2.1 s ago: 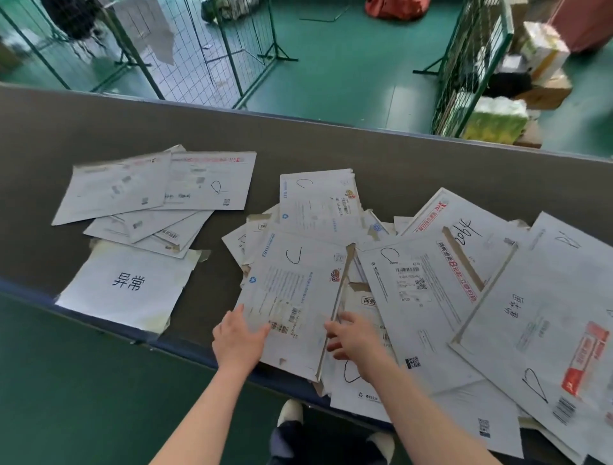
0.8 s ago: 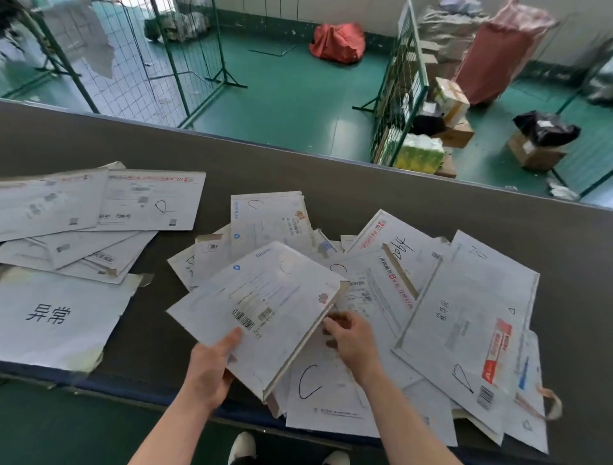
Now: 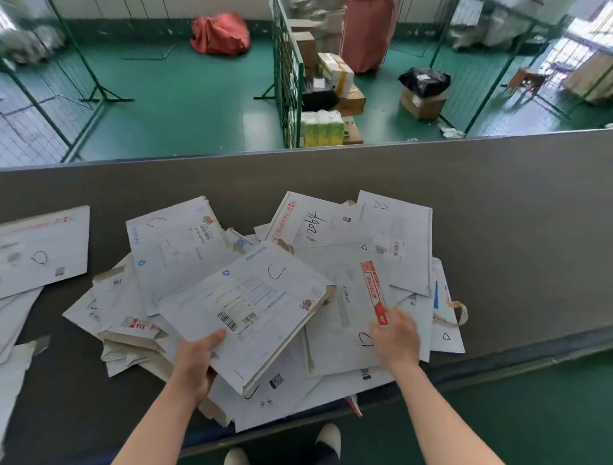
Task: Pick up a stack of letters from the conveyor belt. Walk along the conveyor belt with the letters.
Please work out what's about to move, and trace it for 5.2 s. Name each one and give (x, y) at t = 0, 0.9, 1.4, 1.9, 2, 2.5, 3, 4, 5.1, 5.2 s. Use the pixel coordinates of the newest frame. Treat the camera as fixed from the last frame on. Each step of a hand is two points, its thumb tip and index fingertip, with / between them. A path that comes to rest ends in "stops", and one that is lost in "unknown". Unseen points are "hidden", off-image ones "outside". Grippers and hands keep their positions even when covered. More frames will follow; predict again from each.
white envelope with blue print marked C: (247, 312) (257, 322) (143, 348) (28, 441) outside outside outside outside outside outside
large envelope with red stripe marked D: (350, 307) (341, 306) (317, 252) (91, 367) outside outside outside outside hidden hidden
left hand: (227, 333)/(223, 322) (229, 355)/(225, 347) (143, 393)/(126, 389) outside outside outside outside outside unknown
right hand: (372, 322)/(380, 311) (365, 314)/(372, 310) (338, 294)/(344, 291) (163, 378)/(174, 361) (92, 448)/(96, 424) outside outside outside outside outside

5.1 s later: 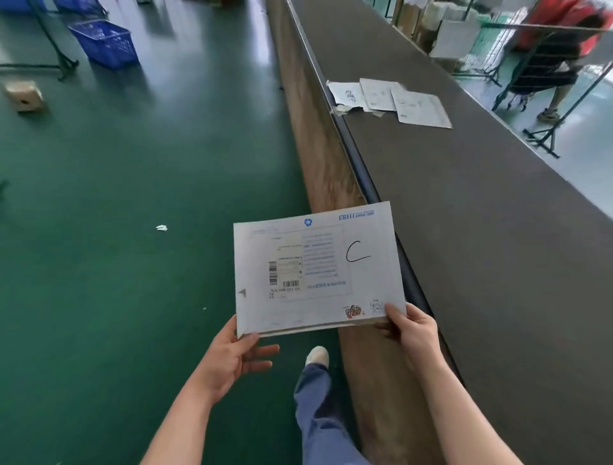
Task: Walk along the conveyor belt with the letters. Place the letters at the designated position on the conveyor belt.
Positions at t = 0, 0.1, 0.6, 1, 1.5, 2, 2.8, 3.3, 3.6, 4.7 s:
white envelope with blue print marked C: (318, 268) (320, 247) (266, 154) (260, 108) (328, 91) (406, 76) (393, 76) (393, 76) hidden hidden
left hand: (256, 334)/(261, 315) (261, 289)/(266, 276) (223, 169)/(227, 160) (209, 105)/(216, 105) (284, 73)/(290, 77) (336, 61)/(340, 66) (351, 63)/(354, 67) (386, 88)/(390, 91) (371, 134)/(374, 137) outside
right hand: (387, 308)/(384, 308) (377, 281)/(374, 279) (317, 160)/(314, 161) (291, 107)/(290, 109) (347, 92)/(346, 93) (397, 79)/(398, 81) (390, 75)/(392, 81) (386, 93)/(388, 94) (351, 148)/(355, 149) outside

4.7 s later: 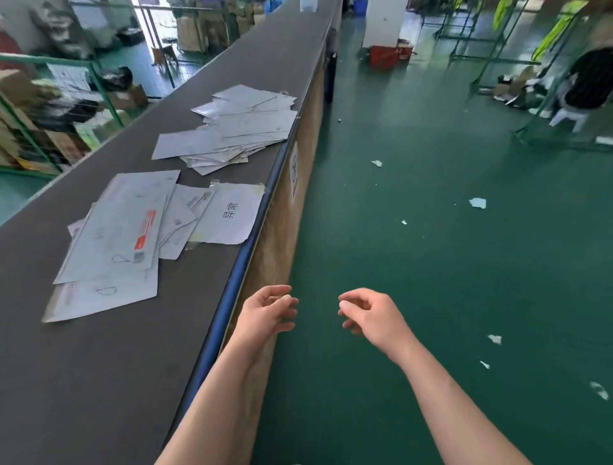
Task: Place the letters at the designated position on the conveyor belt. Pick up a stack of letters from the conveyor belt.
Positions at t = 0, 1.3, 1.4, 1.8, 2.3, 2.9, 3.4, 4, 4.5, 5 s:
white envelope with red banner and small C: (251, 124) (251, 124) (251, 124) (251, 124) (251, 124) (258, 125) (258, 125) (272, 130) stops
white envelope marked A: (245, 95) (245, 95) (245, 95) (245, 95) (245, 95) (245, 95) (245, 95) (248, 96) (258, 115) (258, 110)
left hand: (289, 301)/(291, 294) (316, 110)/(316, 110) (314, 104)/(314, 104) (312, 100)/(310, 100) (283, 111)/(276, 116) (270, 119)/(260, 129) (271, 119)/(265, 131) (288, 121)/(283, 120) (292, 125)/(288, 121) (287, 124)/(281, 125)
right hand: (343, 305)/(339, 304) (338, 114)/(336, 113) (335, 108)/(334, 107) (330, 99)/(328, 98) (300, 101)/(296, 102) (282, 107)/(276, 105) (275, 108)/(277, 106) (270, 100)/(261, 98) (278, 97)/(274, 95) (278, 95)/(279, 94)

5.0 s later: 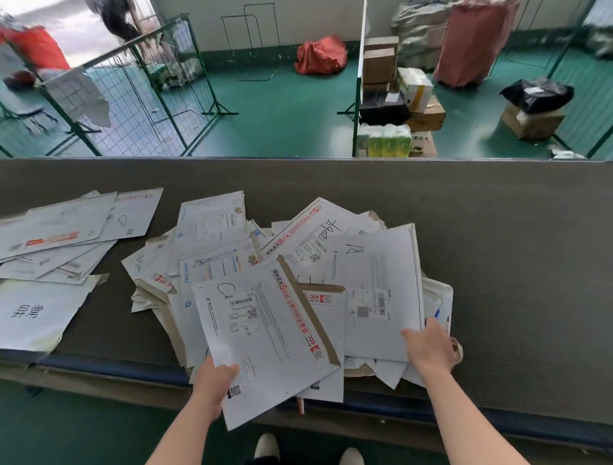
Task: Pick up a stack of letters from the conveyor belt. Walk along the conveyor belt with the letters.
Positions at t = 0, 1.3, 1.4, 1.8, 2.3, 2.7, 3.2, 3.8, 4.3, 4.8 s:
white envelope with red banner and small C: (265, 336) (186, 262) (183, 264) (175, 297) (137, 287) (101, 318) outside outside outside outside
white envelope marked A: (374, 292) (146, 302) (148, 303) (175, 324) (167, 353) (143, 381) (20, 433) outside outside outside
white envelope with red banner and large C: (326, 336) (288, 341) (288, 342) (295, 345) (298, 342) (278, 305) (114, 322) outside outside outside
left hand: (235, 370)/(236, 354) (125, 333)/(116, 319) (123, 332)/(117, 319) (144, 348)/(142, 335) (138, 381)/(135, 366) (121, 414)/(113, 403) (21, 454)/(20, 443) outside outside outside
right hand: (404, 329)/(415, 331) (292, 308)/(306, 284) (282, 310)/(300, 275) (256, 325)/(278, 279) (267, 307)/(294, 292) (258, 268)/(270, 266) (97, 283)/(119, 280) outside outside outside

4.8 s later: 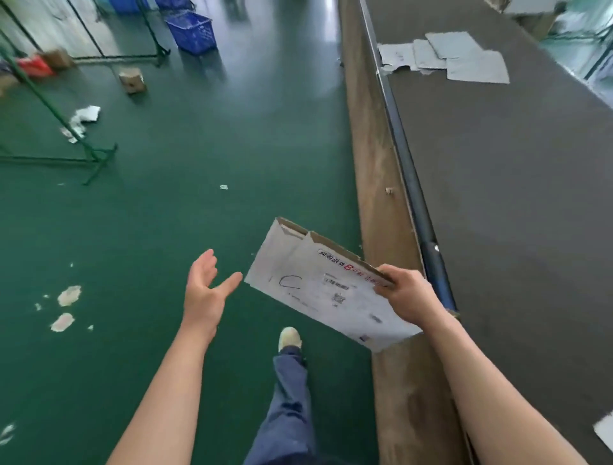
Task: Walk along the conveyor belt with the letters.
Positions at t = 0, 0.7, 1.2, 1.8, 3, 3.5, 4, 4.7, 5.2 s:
white envelope with red banner and small C: (283, 240) (271, 113) (296, 44) (306, 11) hidden hidden outside outside outside
white envelope marked A: (280, 255) (273, 121) (297, 54) (307, 31) (390, 17) (384, 10) outside outside outside
white envelope with red banner and large C: (340, 292) (309, 136) (345, 65) (341, 22) (465, 7) (451, 13) hidden hidden hidden
left hand: (239, 275)/(214, 251) (278, 138)/(278, 130) (306, 64)/(307, 63) (309, 37)/(312, 37) (367, 13)/(369, 19) (362, 7)/(366, 14) outside outside outside
right hand: (376, 288)/(370, 283) (334, 120)/(344, 117) (380, 76)/(392, 74) (369, 35)/(372, 33) (466, 29)/(465, 28) (427, 15)/(428, 25) outside outside outside

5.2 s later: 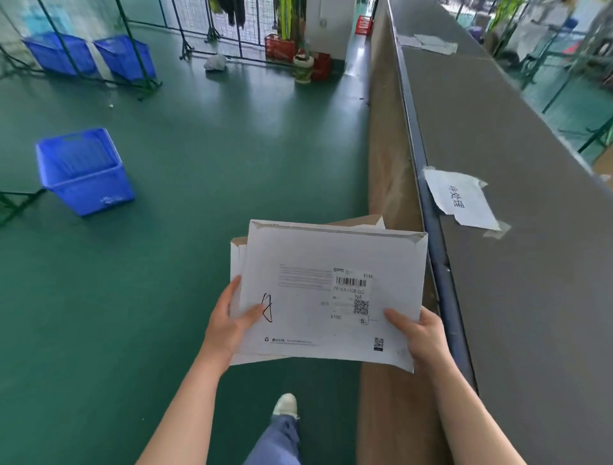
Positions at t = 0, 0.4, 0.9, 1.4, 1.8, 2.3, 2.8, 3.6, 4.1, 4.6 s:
white envelope with red banner and small C: (239, 264) (338, 137) (345, 77) (340, 44) (370, 35) (365, 10) (370, 17) (411, 14) (418, 7) (422, 23)
white envelope marked A: (330, 292) (340, 191) (340, 120) (337, 75) (362, 62) (364, 37) (394, 17) (433, 8) (434, 11) (429, 13)
left hand: (265, 304)/(248, 277) (290, 190)/(293, 182) (309, 91)/(314, 103) (313, 53)/(315, 62) (345, 42)/(347, 48) (349, 20)/(351, 26) (370, 17)/(370, 15) (400, 13)/(404, 12) (405, 6)/(409, 4) (414, 22)/(420, 21)
right hand: (387, 314)/(388, 310) (382, 195)/(383, 196) (373, 112)/(373, 113) (362, 66)/(363, 69) (388, 58)/(387, 59) (385, 32)/(386, 32) (404, 25)/(404, 25) (433, 27)/(436, 25) (437, 31)/(440, 35) (423, 21)/(421, 32)

